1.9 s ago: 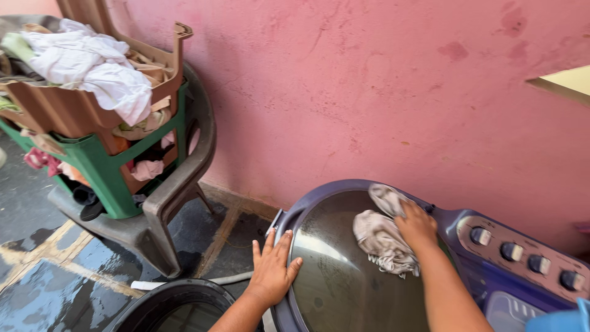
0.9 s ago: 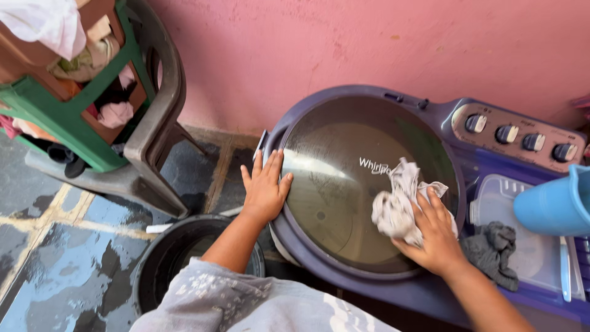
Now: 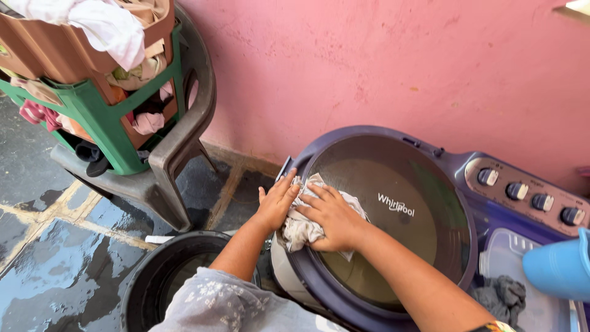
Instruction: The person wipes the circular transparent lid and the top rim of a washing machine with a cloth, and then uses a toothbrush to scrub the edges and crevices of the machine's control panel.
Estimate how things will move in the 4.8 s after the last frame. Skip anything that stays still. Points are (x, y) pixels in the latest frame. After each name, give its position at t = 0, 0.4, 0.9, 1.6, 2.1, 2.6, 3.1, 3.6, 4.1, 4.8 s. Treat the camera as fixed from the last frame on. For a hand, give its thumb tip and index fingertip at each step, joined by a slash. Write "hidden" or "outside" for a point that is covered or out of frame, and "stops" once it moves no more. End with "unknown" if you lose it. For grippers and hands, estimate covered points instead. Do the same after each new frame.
off-white wiping cloth: (312, 217) (323, 165) (415, 165) (416, 250) (373, 254) (432, 218) (364, 264) outside outside hidden
left hand: (297, 187)/(295, 171) (304, 193)/(284, 165) (315, 209)/(291, 168) (304, 201)/(288, 166) (300, 201)/(285, 165) (293, 201)/(280, 165) (286, 191)/(275, 158) unknown
right hand: (313, 242)/(298, 207) (327, 177)/(328, 145) (412, 176)/(431, 157) (399, 282)/(431, 257) (378, 288)/(393, 246) (418, 236)/(445, 219) (361, 304)/(366, 273) outside outside outside

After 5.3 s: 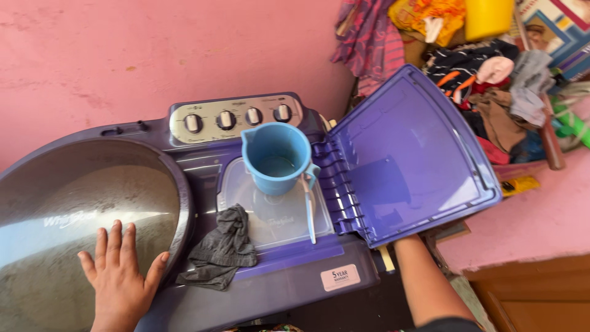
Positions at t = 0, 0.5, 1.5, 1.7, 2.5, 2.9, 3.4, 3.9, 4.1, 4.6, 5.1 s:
blue and white toothbrush: (309, 210) (309, 210) (309, 210) (333, 201) (318, 158) (324, 144) (327, 136) (226, 204) (122, 277) (31, 321) (38, 320)
left hand: (164, 255)/(128, 225) (175, 252)/(141, 221) (169, 251)/(135, 223) (157, 257)/(116, 233) (99, 304)/(43, 298) (80, 308)/(24, 309) outside (42, 328)/(28, 319) outside outside outside
right hand: (370, 193)/(374, 186) (396, 196)/(399, 193) (336, 223)/(347, 204) (335, 218)/(345, 197) (333, 151)/(331, 148) (333, 142)/(332, 137) (325, 149)/(320, 138) (260, 218)/(241, 202) (165, 269)/(150, 258) (88, 301)/(54, 305) (98, 303)/(66, 306)

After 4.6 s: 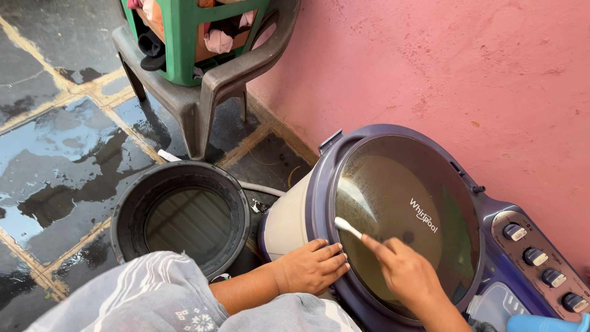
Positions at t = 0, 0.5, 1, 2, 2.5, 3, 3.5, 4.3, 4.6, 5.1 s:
blue and white toothbrush: (360, 235) (349, 230) (351, 191) (362, 156) (376, 152) (393, 151) (391, 146) (399, 145) (434, 158) (450, 176)
left hand: (332, 280)/(347, 265) (329, 278)/(344, 264) (327, 282)/(342, 265) (326, 279)/(338, 270) (349, 226)/(352, 192) (354, 214)/(355, 180) (356, 213)/(357, 178) (356, 213)/(358, 178) (355, 211)/(357, 177) (352, 210)/(355, 175)
right hand: (382, 259)/(363, 234) (373, 261)/(355, 235) (365, 222)/(355, 203) (373, 180)/(365, 168) (383, 173)/(376, 162) (404, 168)/(395, 156) (408, 163)/(399, 154) (411, 163)/(403, 152) (434, 171)/(428, 160) (451, 190)/(447, 177)

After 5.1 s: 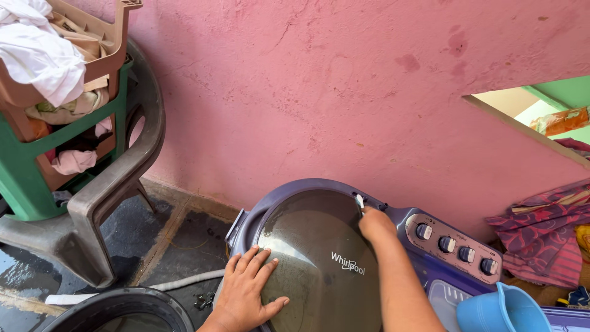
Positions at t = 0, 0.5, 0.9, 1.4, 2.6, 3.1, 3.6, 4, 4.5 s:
blue and white toothbrush: (361, 206) (372, 217) (389, 238) (397, 252) (402, 255) (393, 245) (383, 234) (377, 225) (353, 208)
left hand: (285, 299)/(274, 259) (282, 298)/(271, 258) (279, 297)/(269, 258) (279, 297)/(267, 256) (351, 331)/(343, 272) stops
right hand: (368, 217)/(361, 204) (382, 232)/(374, 217) (397, 251)/(391, 236) (405, 267)/(400, 253) (409, 269)/(404, 254) (402, 261)/(395, 247) (393, 248)/(386, 236) (387, 237)/(379, 224) (368, 220)/(358, 209)

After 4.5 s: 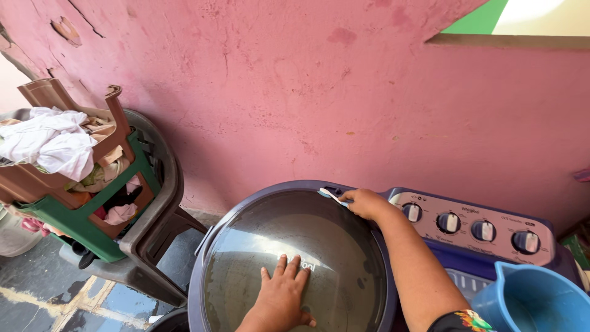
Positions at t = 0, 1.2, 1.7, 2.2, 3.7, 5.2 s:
blue and white toothbrush: (336, 198) (291, 192) (309, 190) (328, 196) (378, 230) (391, 258)
left hand: (312, 327)/(306, 267) (306, 319)/(306, 269) (309, 320)/(308, 269) (308, 323)/(305, 268) (314, 323)/(307, 265) (299, 328)/(314, 263)
right hand: (353, 207)/(342, 199) (308, 197)/(295, 193) (327, 196)/(315, 192) (346, 203)/(334, 197) (393, 244)/(383, 231) (399, 283)/(396, 264)

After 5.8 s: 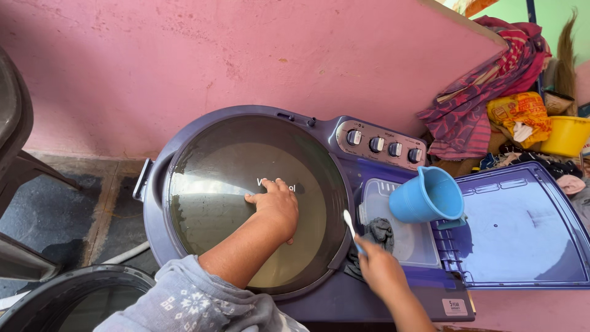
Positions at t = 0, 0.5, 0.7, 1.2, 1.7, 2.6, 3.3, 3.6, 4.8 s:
blue and white toothbrush: (354, 235) (353, 247) (355, 228) (352, 240) (350, 263) (346, 281) (356, 264) (348, 271) (347, 271)
right hand: (360, 252)/(356, 233) (360, 267)/(357, 248) (360, 249)/(359, 233) (355, 263)/(356, 246) (353, 286)/(354, 267) (352, 302)/(349, 278) (359, 286)/(358, 264) (352, 296)/(353, 274) (350, 290)/(353, 269)

